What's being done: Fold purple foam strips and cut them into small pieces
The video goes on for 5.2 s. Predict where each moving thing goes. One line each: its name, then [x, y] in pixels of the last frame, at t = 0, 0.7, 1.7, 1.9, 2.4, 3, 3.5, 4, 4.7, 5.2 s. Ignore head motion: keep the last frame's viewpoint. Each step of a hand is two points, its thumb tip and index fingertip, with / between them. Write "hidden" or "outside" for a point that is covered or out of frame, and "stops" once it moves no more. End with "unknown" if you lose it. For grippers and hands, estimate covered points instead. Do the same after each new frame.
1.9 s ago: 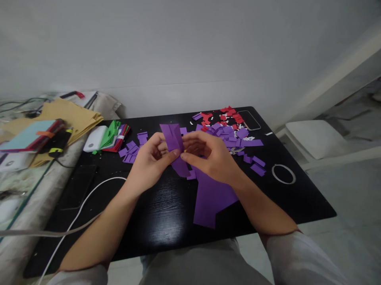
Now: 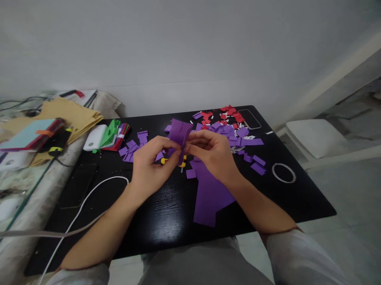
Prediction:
creased purple foam strip: [179, 143] [179, 144] [178, 149] [177, 154] [182, 183] stops
left hand: [178, 151]/[181, 150] [176, 151]/[174, 148] [181, 147]/[174, 139] [183, 149]/[180, 143] [183, 177]/[182, 174] stops
right hand: [180, 148]/[185, 139] [178, 151]/[182, 139] [176, 151]/[177, 139] [181, 162]/[183, 148] [185, 180]/[186, 178] [186, 182]/[187, 183] stops

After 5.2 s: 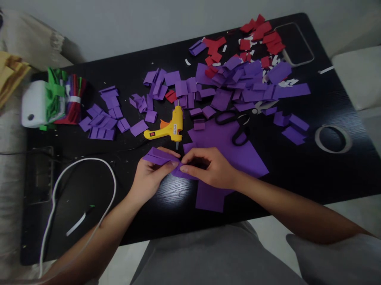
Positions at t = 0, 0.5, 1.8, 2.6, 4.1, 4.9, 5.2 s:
left hand: [178, 161]/[178, 156] [181, 165]/[178, 156] [176, 171]/[180, 167] [177, 172]/[181, 166] [176, 167]/[174, 160] [176, 167]/[177, 163] [176, 168]/[178, 163]
right hand: [180, 170]/[181, 168] [178, 172]/[182, 166] [186, 166]/[186, 170] [183, 164]/[182, 167] [180, 174]/[180, 166] [181, 173]/[181, 169] [183, 172]/[183, 169]

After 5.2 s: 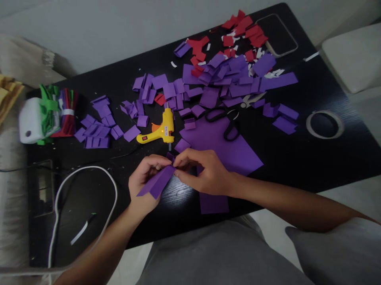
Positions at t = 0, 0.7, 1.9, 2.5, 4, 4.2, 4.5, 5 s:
creased purple foam strip: [167, 172] [168, 172] [170, 165] [171, 171] [169, 173] [169, 173] [172, 163] [174, 163]
left hand: [170, 169]/[170, 164] [173, 170]/[172, 170] [175, 163]/[173, 168] [173, 165]/[173, 169] [172, 166]/[174, 166] [174, 166]/[174, 166] [172, 163]/[168, 169] [176, 164]/[169, 173]
right hand: [176, 172]/[175, 169] [177, 173]/[179, 171] [171, 175]/[172, 156] [172, 176]/[172, 160] [173, 179]/[173, 164] [173, 179]/[173, 162] [174, 168]/[178, 152] [172, 167]/[177, 157]

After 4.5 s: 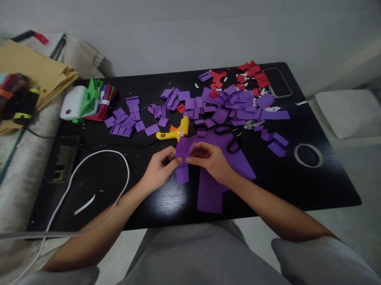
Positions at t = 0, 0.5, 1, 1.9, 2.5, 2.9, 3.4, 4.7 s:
left hand: [183, 159]/[177, 163] [185, 160]/[178, 167] [182, 156]/[180, 157] [183, 160]/[182, 155] [184, 157]/[183, 156] [183, 157]/[182, 155] [183, 158]/[182, 156] [185, 161]/[176, 151]
right hand: [185, 162]/[189, 151] [183, 161]/[188, 155] [181, 164]/[186, 154] [183, 162]/[185, 152] [186, 155]/[184, 153] stops

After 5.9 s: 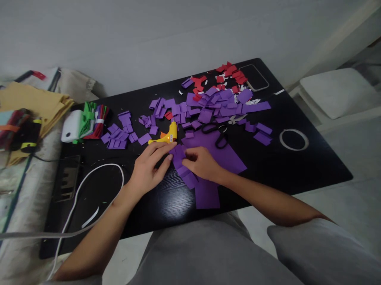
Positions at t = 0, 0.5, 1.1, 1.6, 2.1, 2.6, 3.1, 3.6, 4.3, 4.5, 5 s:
creased purple foam strip: [182, 165] [181, 167] [180, 168] [176, 162] [174, 163] [170, 158] [169, 159] [169, 159] stops
left hand: [170, 157]/[177, 145] [169, 162]/[174, 157] [165, 164]/[170, 166] [161, 154]/[162, 156] [158, 152]/[157, 151] [167, 164]/[163, 163] [167, 163]/[167, 163] [170, 161]/[170, 161] [171, 167]/[174, 168] [172, 167]/[173, 170] [173, 170]/[178, 168]
right hand: [183, 161]/[188, 165] [181, 162]/[192, 165] [175, 162]/[182, 167] [178, 162]/[180, 159] [176, 171]/[167, 159] [176, 163]/[173, 155] [175, 170]/[173, 153] [176, 166]/[172, 151] [177, 166]/[173, 154] [177, 164]/[174, 155] [174, 162]/[175, 154]

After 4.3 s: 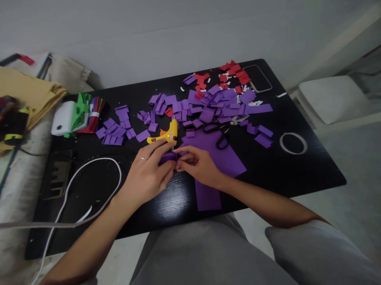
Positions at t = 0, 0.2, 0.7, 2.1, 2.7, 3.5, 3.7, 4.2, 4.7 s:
creased purple foam strip: [170, 157] [171, 157] [172, 157] [172, 153] [172, 158] [177, 147] [176, 149] [174, 156] [172, 156]
left hand: [171, 166]/[173, 168] [172, 167]/[173, 170] [173, 170]/[178, 167] [168, 162]/[163, 142] [177, 168]/[164, 143] [180, 168]/[166, 151] [176, 164]/[172, 154] [171, 164]/[169, 153] [171, 163]/[168, 158]
right hand: [176, 165]/[173, 153] [176, 164]/[174, 154] [175, 162]/[175, 153] [178, 158]/[177, 154] [177, 163]/[177, 156] [178, 160]/[182, 150] [174, 164]/[178, 151] [174, 169]/[175, 160] [176, 167]/[178, 153]

